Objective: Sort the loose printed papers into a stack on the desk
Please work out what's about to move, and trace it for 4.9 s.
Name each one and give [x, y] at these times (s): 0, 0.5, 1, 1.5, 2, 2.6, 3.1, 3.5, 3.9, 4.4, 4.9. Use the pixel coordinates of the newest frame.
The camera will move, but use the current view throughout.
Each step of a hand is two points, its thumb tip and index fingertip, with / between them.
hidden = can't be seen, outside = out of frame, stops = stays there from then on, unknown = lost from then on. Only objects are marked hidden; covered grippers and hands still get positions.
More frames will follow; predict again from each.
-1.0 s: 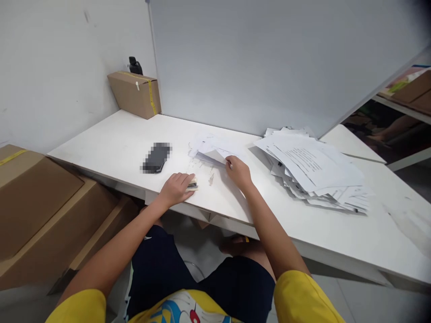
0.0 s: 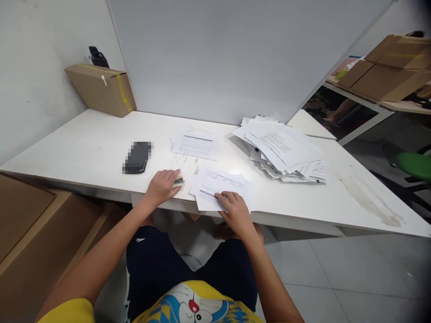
printed form sheets with table and dark stripe: [221, 189] [224, 193] [225, 195] [227, 190] [218, 185] [216, 188] [215, 194] [210, 199] [211, 195] [213, 195] [213, 192]
cream stapler: [173, 180] [172, 180] [173, 180] [175, 185] [178, 196] stops
left hand: [179, 183]/[181, 172] [179, 184]/[181, 172] [179, 183]/[181, 172] [181, 188]/[183, 175] [184, 200]/[188, 189] [186, 201]/[188, 187] stops
right hand: [220, 206]/[214, 195] [216, 213]/[214, 194] [210, 215]/[213, 194] [224, 199]/[219, 195] [223, 201]/[211, 193] [226, 200]/[221, 189] [230, 197]/[234, 185] [227, 198]/[231, 186] [224, 182]/[229, 177] [231, 178]/[232, 179] [237, 178]/[237, 177]

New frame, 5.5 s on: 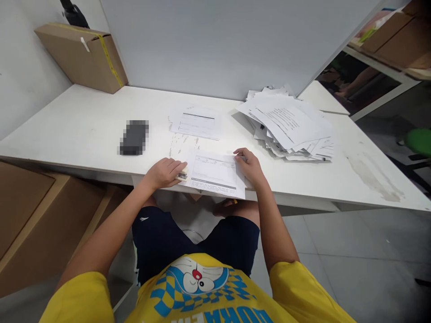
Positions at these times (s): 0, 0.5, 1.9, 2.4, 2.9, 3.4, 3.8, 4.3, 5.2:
printed form sheets with table and dark stripe: [215, 173] [214, 173] [219, 172] [234, 172] [221, 175] stops
left hand: [184, 178]/[188, 165] [185, 177]/[188, 165] [184, 183]/[188, 170] [181, 174]/[188, 165] [184, 175]/[188, 164] [181, 172]/[190, 165] [182, 172]/[189, 167] [181, 172]/[188, 166] [180, 169]/[187, 158]
right hand: [237, 157]/[234, 155] [242, 156]/[240, 152] [237, 184]/[238, 175] [250, 186]/[252, 180] [241, 187]/[242, 181] [240, 187]/[240, 182] [238, 187]/[239, 183] [240, 187]/[241, 183] [243, 186]/[243, 181]

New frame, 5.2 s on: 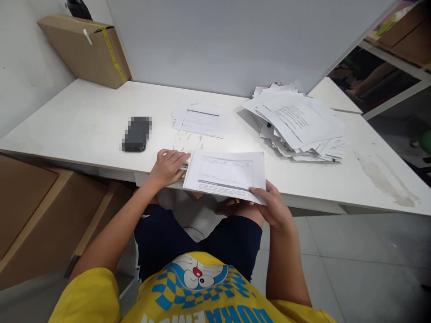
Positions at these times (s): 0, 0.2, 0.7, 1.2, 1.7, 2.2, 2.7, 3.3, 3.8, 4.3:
printed form sheets with table and dark stripe: [226, 173] [226, 176] [220, 179] [217, 180] [227, 170] [303, 111] [301, 116] stops
printed form sheets with dark header line: [202, 119] [202, 119] [202, 119] [202, 119] [202, 119] [202, 119] [201, 118] [203, 109] [202, 98] [205, 108]
cream stapler: [176, 164] [177, 162] [176, 162] [175, 162] [175, 162] [173, 161] [170, 162] [164, 158] stops
left hand: [183, 167]/[190, 155] [182, 166]/[189, 155] [181, 164]/[189, 153] [186, 166]/[190, 154] [180, 165]/[188, 152] [182, 166]/[186, 152] [185, 168]/[185, 153] [180, 92]/[185, 111] [182, 98]/[181, 101] [182, 107]/[180, 103]
right hand: [247, 186]/[247, 181] [249, 189]/[248, 182] [242, 193]/[241, 187] [239, 191]/[236, 183] [251, 183]/[251, 177] [305, 123]/[328, 114] [207, 133]/[207, 125] [218, 120]/[216, 119] [217, 116]/[224, 105] [224, 118]/[225, 112]

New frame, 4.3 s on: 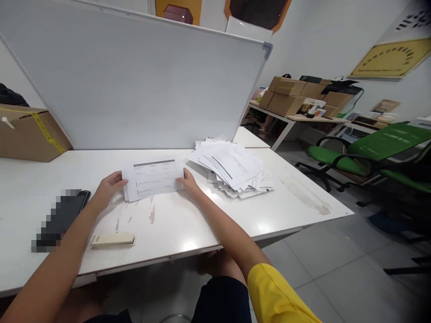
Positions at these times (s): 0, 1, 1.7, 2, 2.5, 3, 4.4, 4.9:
printed form sheets with dark header line: [154, 178] [154, 171] [199, 265] [186, 269] [183, 271] [188, 286] [227, 211] [236, 158]
cream stapler: [113, 240] [113, 240] [127, 241] [133, 248] [129, 244] [133, 256] [128, 237] hidden
left hand: [131, 179]/[131, 173] [141, 183]/[140, 184] [147, 249]/[149, 221] [146, 259]/[152, 224] [143, 262]/[142, 227] [142, 266]/[149, 244] [140, 246]/[140, 225] unknown
right hand: [178, 178]/[177, 172] [177, 178]/[177, 171] [227, 280]/[227, 266] [214, 281]/[215, 264] [210, 281]/[210, 265] [216, 295]/[214, 270] [252, 231]/[253, 220] [243, 170]/[261, 165]

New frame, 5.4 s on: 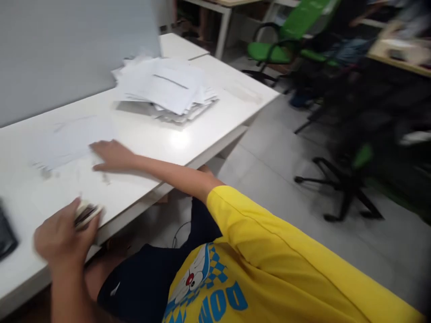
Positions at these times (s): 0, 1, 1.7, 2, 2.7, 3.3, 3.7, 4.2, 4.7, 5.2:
mostly blank white sheets with small text: [73, 141] [86, 145] [80, 137] [80, 137] [80, 142] [163, 162] [162, 165] [166, 178] [163, 179] [146, 151]
cream stapler: hidden [73, 226] [70, 217] [71, 216] [71, 215] [74, 217] [79, 216] [75, 226] stops
right hand: [97, 167]/[90, 151] [110, 148]/[116, 149] [104, 156]/[108, 146] [102, 149]/[113, 148] [120, 151]/[111, 154] [196, 159]/[187, 160] [189, 162]/[188, 150] [201, 167]/[197, 153] [196, 165]/[197, 162] [184, 155]/[183, 146]

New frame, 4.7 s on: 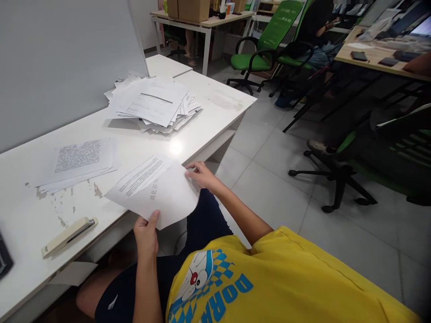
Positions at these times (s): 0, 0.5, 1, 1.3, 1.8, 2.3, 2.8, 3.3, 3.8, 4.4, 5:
mostly blank white sheets with small text: [155, 189] [133, 166] [126, 166] [133, 169] [135, 178] [139, 198] [144, 211] [145, 215] [142, 224] [143, 223] [142, 218]
cream stapler: [69, 237] [69, 237] [69, 237] [69, 237] [69, 237] [69, 237] [81, 243] [82, 244] [73, 251] [63, 260] [55, 256]
left hand: [158, 208]/[152, 204] [120, 204]/[116, 209] [107, 193]/[98, 187] [107, 194]/[104, 188] [111, 205]/[77, 198] [104, 219]/[58, 214] [87, 243]/[81, 226] [107, 247]/[86, 229] [74, 255]/[77, 232] [79, 262]/[66, 240] [78, 257]/[58, 242]
right hand: [185, 172]/[186, 169] [168, 165]/[167, 156] [151, 163]/[150, 155] [154, 163]/[151, 155] [158, 163]/[155, 154] [167, 178]/[162, 168] [167, 196]/[162, 180] [165, 199]/[161, 181] [163, 201]/[159, 184] [166, 200]/[162, 182] [168, 198]/[163, 182]

